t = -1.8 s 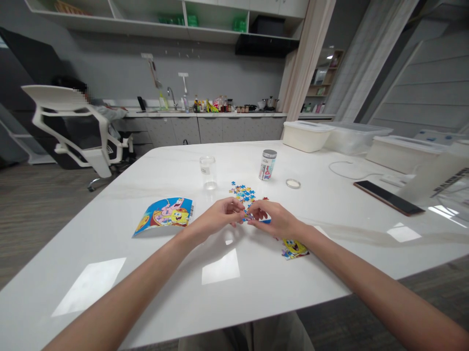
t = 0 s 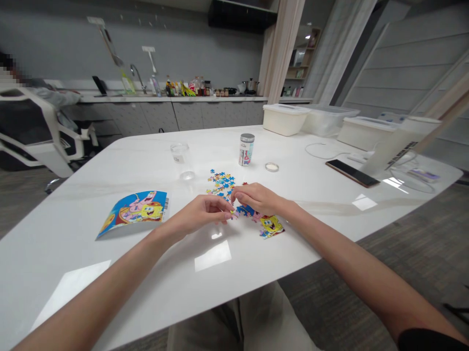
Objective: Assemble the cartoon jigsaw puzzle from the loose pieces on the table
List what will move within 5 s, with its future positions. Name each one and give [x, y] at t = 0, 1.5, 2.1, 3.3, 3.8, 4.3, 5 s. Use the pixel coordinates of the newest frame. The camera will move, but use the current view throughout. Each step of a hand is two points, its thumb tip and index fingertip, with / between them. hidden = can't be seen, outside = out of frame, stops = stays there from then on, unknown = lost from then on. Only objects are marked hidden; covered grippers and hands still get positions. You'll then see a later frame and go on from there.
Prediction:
small pink jigsaw piece: [234, 214] [252, 231] [251, 238] [251, 235] [250, 230] [251, 228] [258, 226]
left hand: [234, 217]/[233, 215] [248, 233]/[254, 234] [248, 239]/[244, 237] [249, 238]/[252, 236] [248, 231]/[248, 231] [248, 226]/[250, 229] [257, 225]/[257, 228]
right hand: [234, 195]/[234, 205] [238, 192]/[240, 203] [238, 193]/[241, 203] [239, 194]/[242, 205] [240, 198]/[246, 208] [248, 190]/[246, 197] [253, 192]/[249, 198]

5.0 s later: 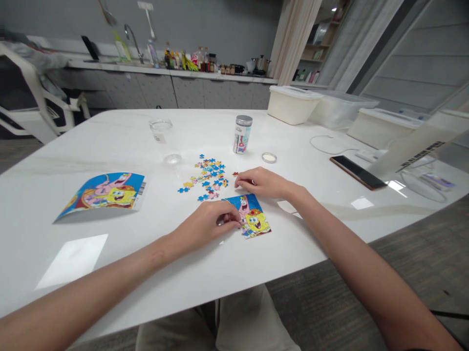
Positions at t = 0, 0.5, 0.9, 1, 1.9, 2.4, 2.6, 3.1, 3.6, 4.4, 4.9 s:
small pink jigsaw piece: [241, 224] [239, 223] [240, 219] [238, 217] [237, 211] [240, 215] [242, 217] [242, 222] stops
left hand: [239, 223]/[239, 225] [236, 219]/[245, 224] [236, 217]/[239, 218] [236, 214]/[235, 214] [236, 215]/[231, 214] [235, 247]/[243, 246] stops
right hand: [241, 185]/[237, 191] [240, 191]/[238, 197] [244, 215]/[242, 216] [244, 221]/[243, 220] [238, 211]/[235, 207] [244, 214]/[242, 215] [245, 216]/[242, 218] [244, 221]/[241, 222] [244, 222]/[242, 224] [245, 220]/[241, 220] [245, 228]/[243, 222]

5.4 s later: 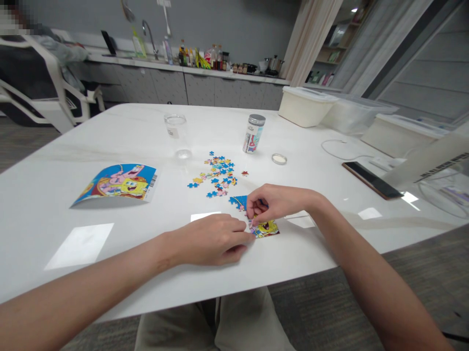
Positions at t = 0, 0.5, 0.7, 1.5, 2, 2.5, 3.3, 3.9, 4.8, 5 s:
small pink jigsaw piece: [251, 224] [253, 225] [248, 222] [243, 216] [246, 219] [246, 223] [245, 223] [246, 224] [248, 217] [249, 217]
left hand: [243, 245]/[247, 247] [243, 250]/[246, 247] [242, 249]/[246, 246] [235, 219]/[237, 222] [239, 222]/[240, 226] [242, 225]/[238, 230] [241, 228]/[235, 233] [239, 231]/[238, 233] [241, 234]/[250, 240] [240, 233]/[246, 240]
right hand: [251, 229]/[253, 222] [252, 227]/[256, 223] [250, 224]/[248, 222] [251, 222]/[249, 222] [251, 221]/[249, 221] [251, 221]/[249, 223] [251, 221]/[248, 224] [249, 222]/[246, 227] [256, 219]/[254, 223] [255, 217]/[255, 222]

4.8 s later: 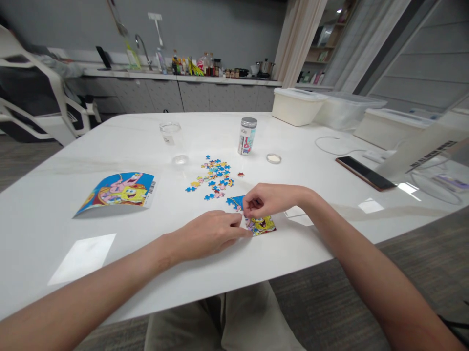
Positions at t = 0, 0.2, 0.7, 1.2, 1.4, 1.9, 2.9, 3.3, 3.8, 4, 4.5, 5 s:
small pink jigsaw piece: [245, 216] [246, 216] [243, 217] [243, 216] [244, 216] [242, 210] [241, 214] [238, 208] [235, 203] stops
left hand: [238, 234]/[248, 238] [237, 233]/[244, 239] [239, 220]/[240, 224] [235, 222]/[238, 226] [234, 224]/[238, 227] [235, 224]/[238, 226] [236, 216]/[234, 219] [237, 212]/[232, 217] [235, 208]/[232, 215] [237, 213]/[233, 218] [235, 206]/[233, 214] [237, 210]/[232, 217]
right hand: [252, 218]/[251, 222] [251, 216]/[252, 220] [247, 215]/[247, 218] [247, 218]/[250, 220] [251, 215]/[252, 217] [245, 212]/[238, 209] [245, 218]/[239, 213] [242, 208]/[241, 205] [240, 206]/[239, 203] [241, 206]/[238, 205] [241, 210]/[237, 203] [240, 206]/[235, 208]

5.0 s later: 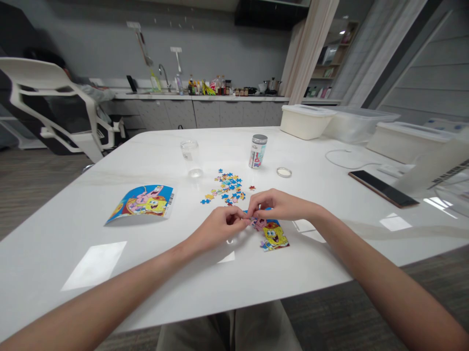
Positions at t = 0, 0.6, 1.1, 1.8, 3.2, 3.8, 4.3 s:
small pink jigsaw piece: [248, 217] [247, 214] [250, 220] [259, 235] [259, 238] [257, 233] [253, 217]
left hand: [251, 222]/[246, 229] [251, 222]/[245, 229] [249, 222]/[246, 230] [255, 258]/[258, 265] [255, 258]/[257, 263] [254, 258]/[259, 262] [253, 258]/[254, 264]
right hand: [253, 218]/[248, 220] [251, 217]/[249, 214] [255, 221]/[251, 221] [262, 233]/[258, 235] [262, 235]/[257, 238] [261, 230]/[256, 232] [256, 216]/[251, 217]

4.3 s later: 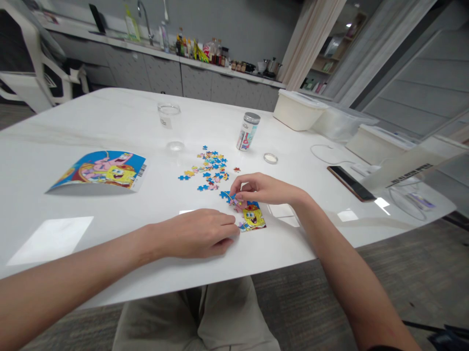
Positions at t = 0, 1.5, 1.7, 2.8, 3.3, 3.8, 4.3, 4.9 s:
small pink jigsaw piece: [234, 199] [243, 168] [247, 166] [245, 171] [241, 173] hidden hidden hidden
right hand: [237, 198]/[232, 199] [248, 173]/[242, 172] [246, 168]/[250, 165] [243, 173]/[249, 170] [240, 174]/[247, 174] [240, 180]/[247, 177] [237, 182]/[243, 181] [235, 182]/[240, 183]

